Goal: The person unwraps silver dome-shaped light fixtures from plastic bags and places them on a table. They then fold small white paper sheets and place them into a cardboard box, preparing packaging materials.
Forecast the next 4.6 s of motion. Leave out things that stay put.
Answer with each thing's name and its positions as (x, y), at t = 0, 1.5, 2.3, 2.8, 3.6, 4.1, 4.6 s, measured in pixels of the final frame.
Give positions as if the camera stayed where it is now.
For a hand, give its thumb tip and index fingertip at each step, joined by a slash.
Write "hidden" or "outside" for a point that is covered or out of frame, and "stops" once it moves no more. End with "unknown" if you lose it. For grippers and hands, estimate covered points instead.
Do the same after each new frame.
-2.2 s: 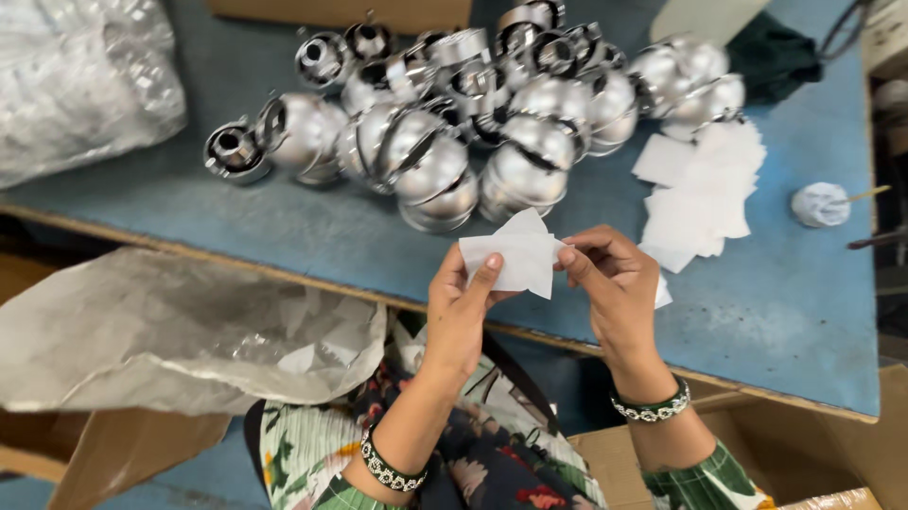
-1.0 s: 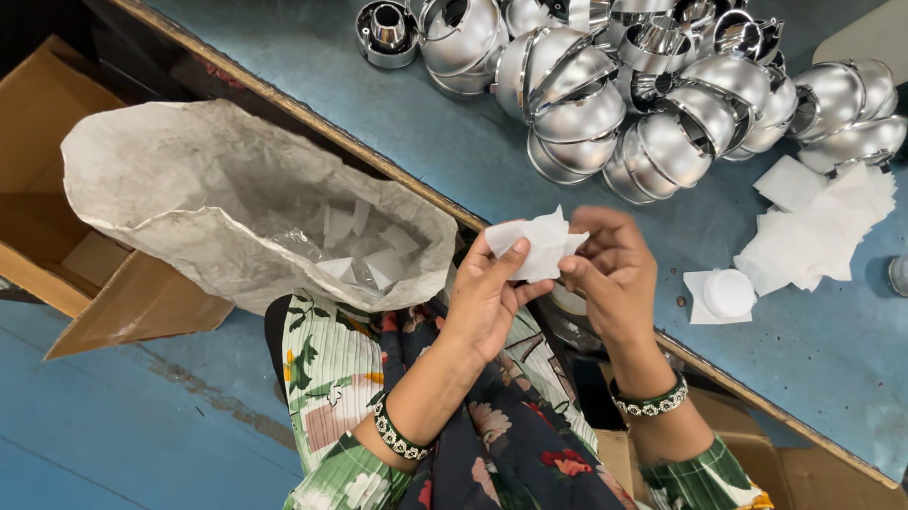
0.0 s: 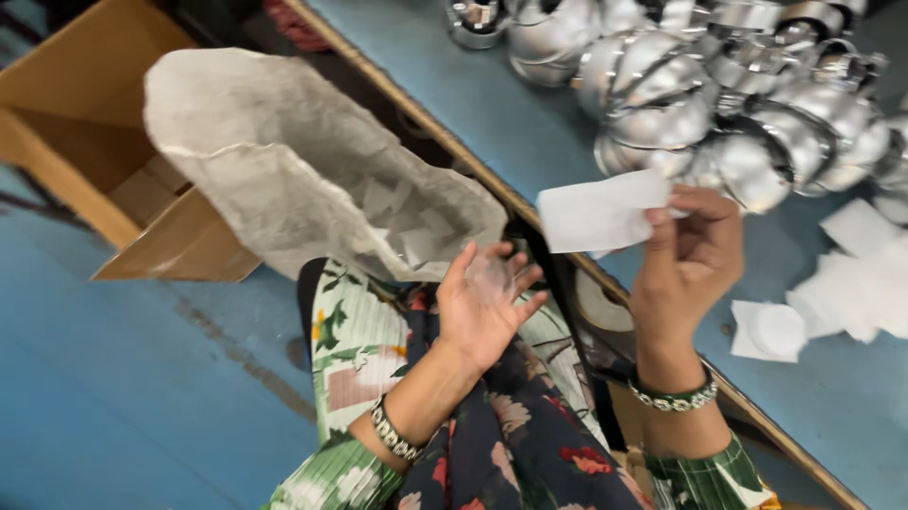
small bunch of white paper sheets: (603, 214) (848, 283) (848, 283) (822, 266) (808, 224) (808, 239) (862, 291)
round lens on white paper square: (770, 330) (813, 329) (825, 328) (817, 303) (850, 255) (847, 225) (847, 225)
stack of white paper squares: (860, 283) (860, 283) (860, 283) (860, 283) (873, 268) (858, 269) (892, 258)
left hand: (468, 251)/(497, 255) (777, 346)/(806, 308) (753, 339)/(799, 321) (737, 303)/(772, 294) (778, 246)/(793, 205) (784, 223)/(809, 210) (869, 297)/(894, 264)
right hand: (640, 209)/(656, 206) (636, 380)/(644, 362) (655, 374)/(662, 358) (693, 370)/(702, 361) (862, 292)/outside (880, 298)/(905, 292) (872, 297)/(901, 290)

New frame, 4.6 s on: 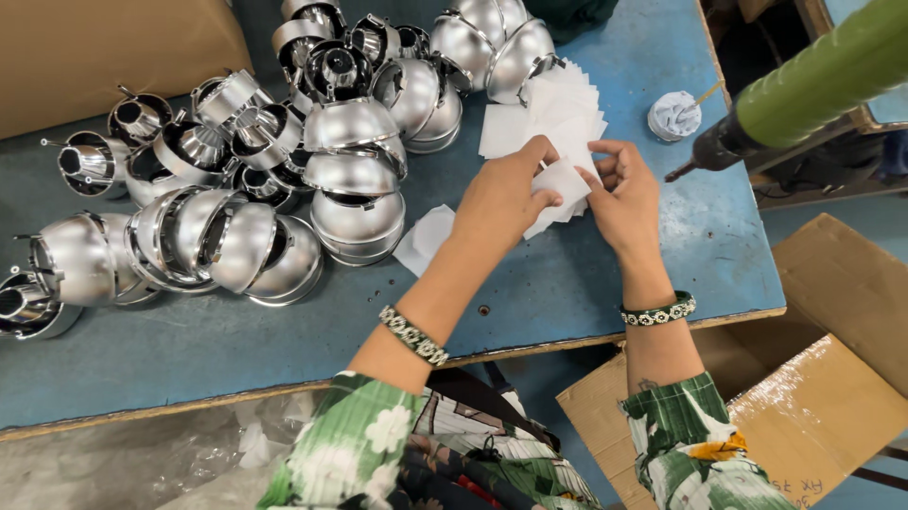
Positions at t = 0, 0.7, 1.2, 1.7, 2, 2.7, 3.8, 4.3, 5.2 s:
stack of white paper squares: (565, 130) (559, 155) (556, 173) (542, 165) (536, 160) (369, 75) (366, 306) (330, 332) (307, 370)
loose white paper sheet: hidden hidden hidden hidden hidden (584, 316) (371, 252) hidden hidden
left hand: (561, 195)/(549, 158) (557, 193)/(541, 130) (537, 178)/(523, 153) (528, 174)/(504, 146) (521, 167)/(497, 137) (465, 126)/(422, 79) (328, 325)/(334, 291) (300, 346)/(304, 306) (277, 392)/(270, 366)
right hand: (580, 171)/(593, 146) (562, 189)/(581, 148) (545, 206)/(567, 154) (576, 193)/(577, 168) (571, 188)/(571, 175) (595, 274)/(596, 258) (389, 227)/(398, 230) (418, 203)/(418, 194) (337, 360)/(334, 348)

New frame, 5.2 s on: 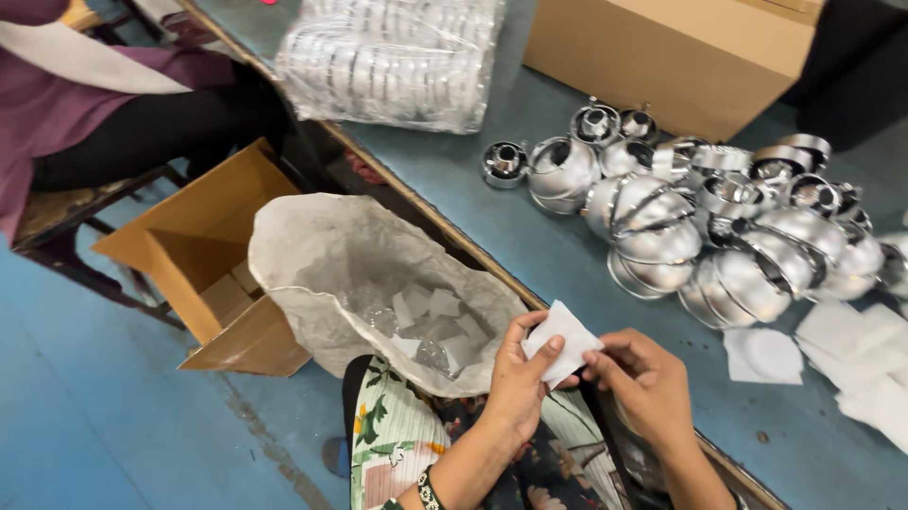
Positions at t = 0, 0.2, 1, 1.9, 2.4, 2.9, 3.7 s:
stack of white paper squares: (562, 343) (566, 336) (562, 343) (528, 340) (510, 338) (511, 327) (506, 331)
left hand: (556, 336)/(550, 317) (559, 332)/(555, 307) (567, 367)/(560, 342) outside (499, 346)/(493, 322) (508, 325)/(500, 298) (490, 319)/(498, 310)

